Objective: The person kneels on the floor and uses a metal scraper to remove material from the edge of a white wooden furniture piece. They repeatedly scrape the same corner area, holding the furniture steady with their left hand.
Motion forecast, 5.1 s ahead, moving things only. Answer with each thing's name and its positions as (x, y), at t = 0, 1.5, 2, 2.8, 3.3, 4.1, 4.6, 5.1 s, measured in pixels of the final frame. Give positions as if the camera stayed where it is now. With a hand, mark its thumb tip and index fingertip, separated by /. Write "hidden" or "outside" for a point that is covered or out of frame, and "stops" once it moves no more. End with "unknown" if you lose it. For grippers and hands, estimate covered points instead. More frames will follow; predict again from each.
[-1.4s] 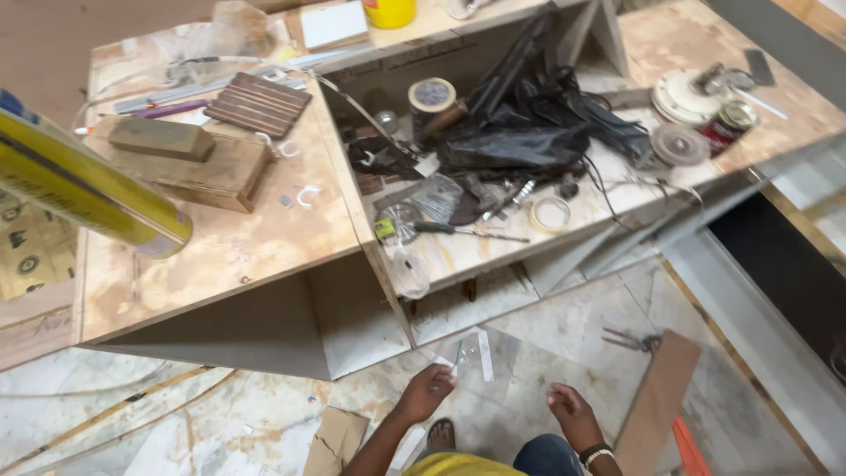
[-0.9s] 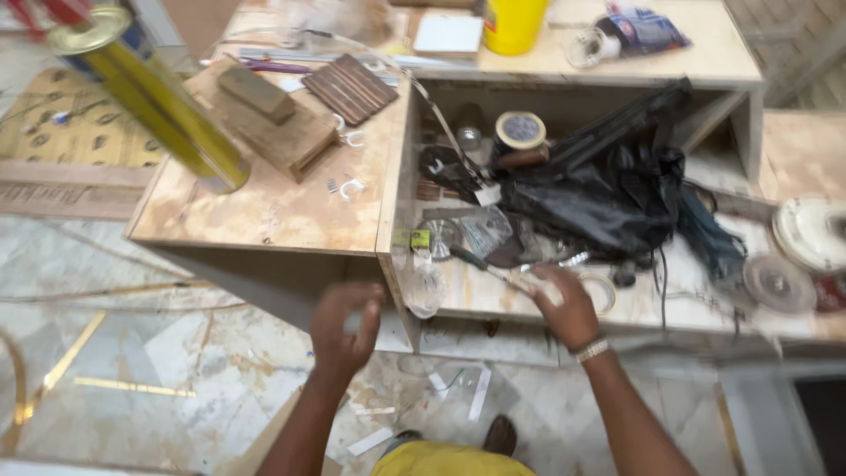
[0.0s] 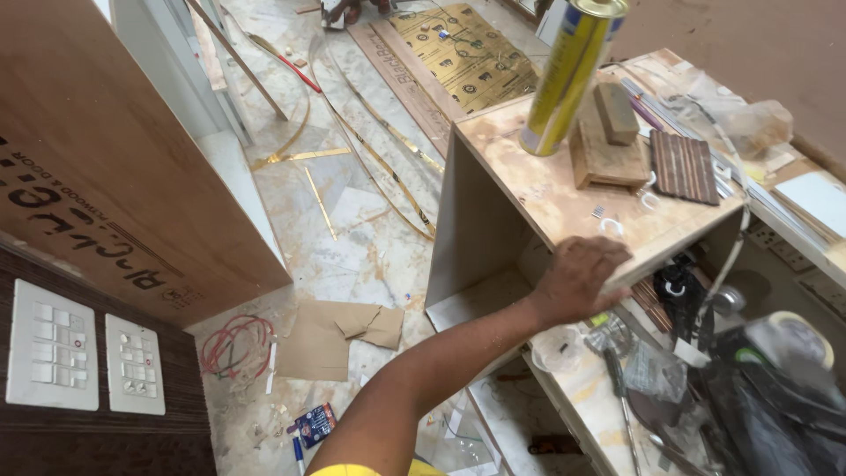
wide metal chisel with brown wooden handle: hidden (323, 144) (343, 72) (375, 14) outside outside outside outside
left hand: (628, 301)/(632, 263) (315, 140)/(303, 117) (336, 47)/(340, 52) outside outside outside outside outside
right hand: (752, 396)/(780, 389) (324, 142)/(323, 151) (340, 64)/(339, 75) (373, 6)/(371, 16) outside outside outside outside

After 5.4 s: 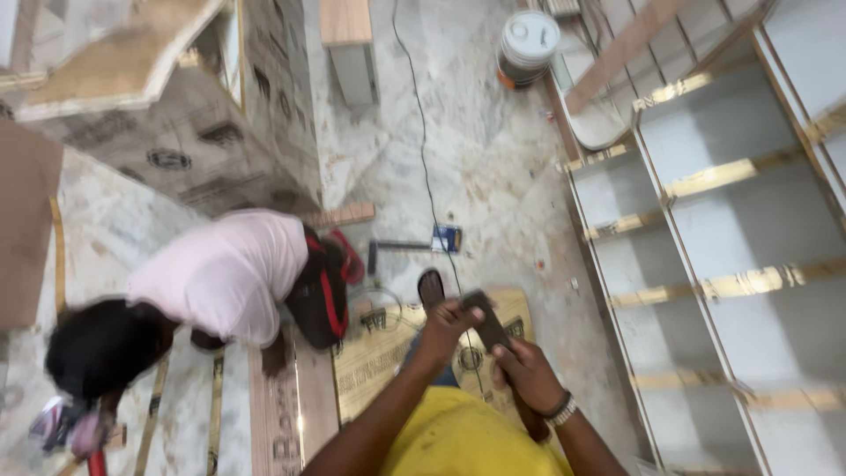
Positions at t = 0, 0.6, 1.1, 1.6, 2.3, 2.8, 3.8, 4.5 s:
wide metal chisel with brown wooden handle: (506, 360) (517, 107) outside outside outside outside outside outside
left hand: (482, 311)/(490, 304) (491, 75)/(488, 78) outside outside outside outside outside outside
right hand: (496, 347)/(494, 360) (513, 105)/(505, 119) outside outside outside outside outside outside

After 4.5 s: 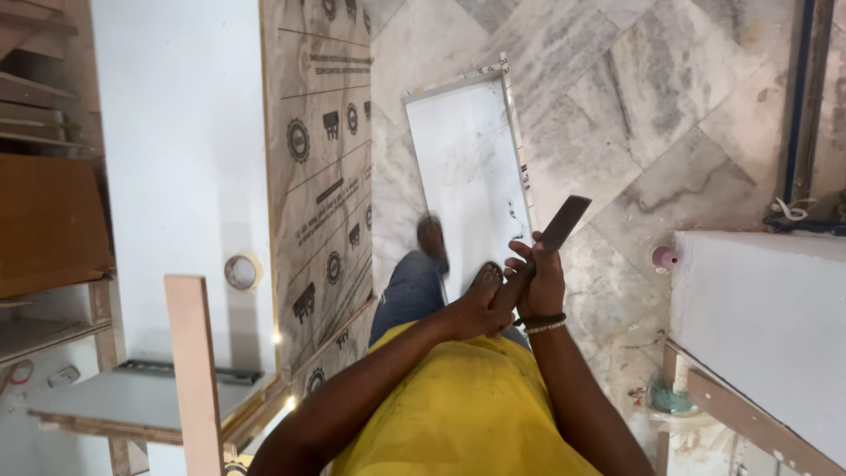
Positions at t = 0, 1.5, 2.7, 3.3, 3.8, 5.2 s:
wide metal chisel with brown wooden handle: (535, 258) (448, 90) (485, 71) (491, 79) (481, 81) (542, 69)
left hand: (514, 313)/(513, 308) (439, 102)/(436, 85) (473, 70)/(481, 76) (485, 92)/(481, 93) (470, 90)/(480, 99) outside/(473, 3)
right hand: (540, 246)/(534, 238) (452, 83)/(448, 87) (492, 71)/(488, 71) (487, 71)/(483, 76) (479, 74)/(475, 80) (545, 66)/(536, 70)

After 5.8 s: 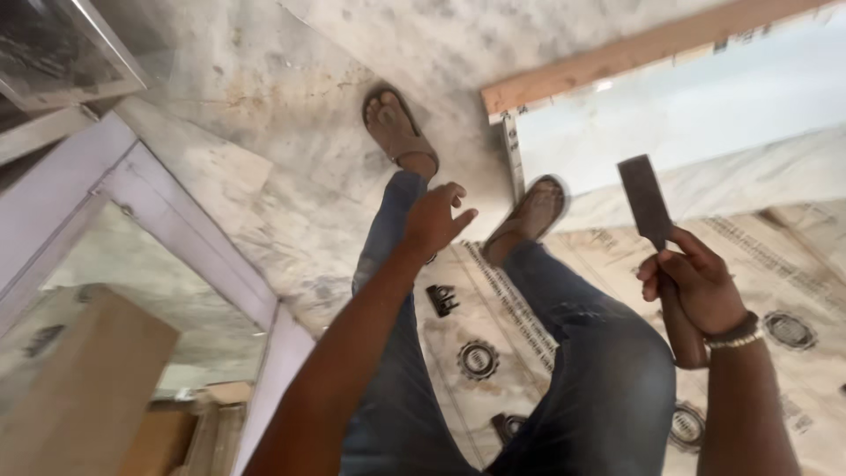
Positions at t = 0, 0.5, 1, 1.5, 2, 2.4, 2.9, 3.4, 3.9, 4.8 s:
wide metal chisel with brown wooden handle: (666, 258) (522, 232) (508, 187) (508, 181) (507, 178) (509, 174) (513, 174) (529, 246) (527, 244) (510, 172)
left hand: (473, 210)/(460, 190) (503, 132)/(481, 107) (510, 189)/(507, 185) (513, 178)/(508, 180) (512, 172)/(508, 178) (516, 169)/(513, 175) (516, 168)/(514, 176) (504, 162)/(498, 145) (509, 167)/(499, 130) (510, 166)/(518, 175)
right hand: (663, 250)/(650, 234) (517, 239)/(524, 214) (505, 207)/(511, 188) (504, 200)/(512, 183) (505, 201)/(510, 186) (508, 199)/(514, 183) (515, 196)/(514, 180) (526, 219)/(524, 218) (524, 223)/(527, 212) (511, 194)/(516, 176)

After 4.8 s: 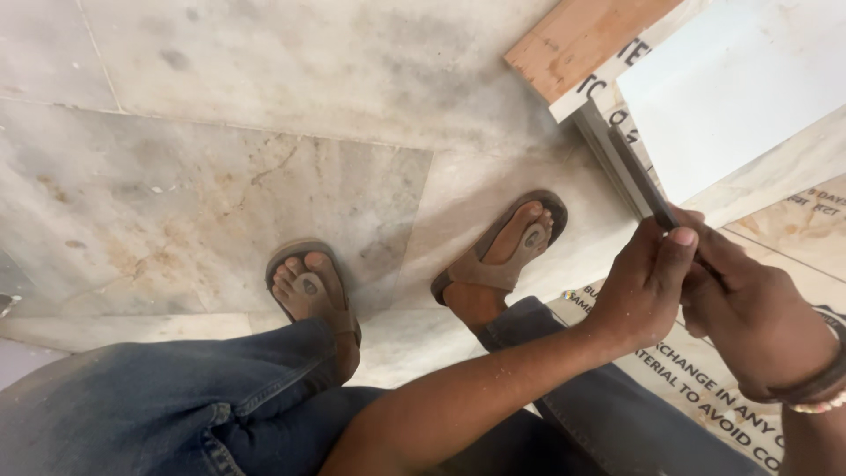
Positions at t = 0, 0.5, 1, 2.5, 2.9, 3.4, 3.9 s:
wide metal chisel with brown wooden handle: (671, 225) (659, 217) (668, 223) (626, 208) (642, 205) (630, 206) (637, 199)
left hand: (687, 229)/(694, 223) (673, 213)/(680, 217) (687, 219)/(690, 211) (662, 215)/(669, 204) (667, 208)/(673, 201) (664, 211)/(660, 200) (671, 202)/(670, 196)
right hand: (691, 269)/(678, 220) (672, 254)/(667, 213) (678, 271)/(668, 216) (633, 261)/(631, 217) (641, 258)/(642, 212) (631, 258)/(626, 210) (640, 242)/(633, 192)

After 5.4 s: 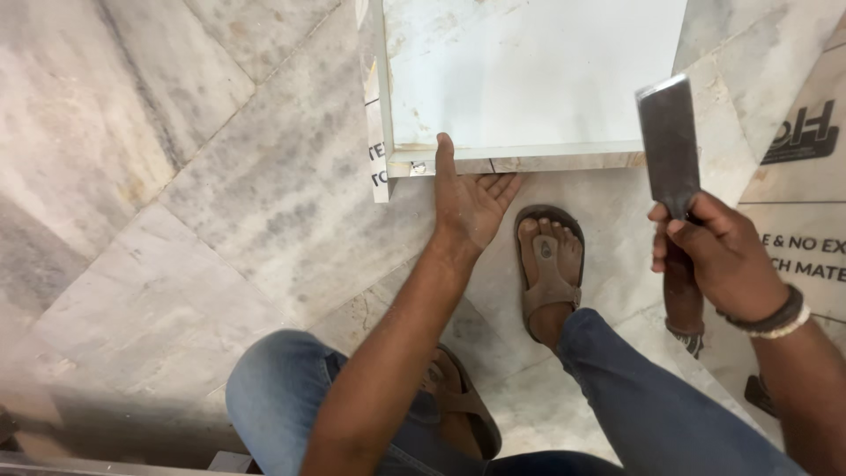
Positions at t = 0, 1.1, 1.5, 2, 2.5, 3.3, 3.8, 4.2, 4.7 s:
wide metal chisel with brown wooden handle: (678, 212) (588, 180) (574, 166) (536, 169) (519, 150) (487, 143) (483, 146) (476, 130) (550, 55)
left hand: (439, 140)/(484, 161) (377, 10)/(367, 0) (373, 11)/(360, 7) (373, 18)/(364, 14) unknown
right hand: (672, 221)/(651, 219) (597, 190)/(577, 166) (572, 166)/(546, 155) (553, 170)/(530, 163) (532, 154)/(504, 151) (491, 143)/(468, 145) (497, 147)/(462, 150) (485, 130)/(459, 128) (535, 62)/(544, 35)

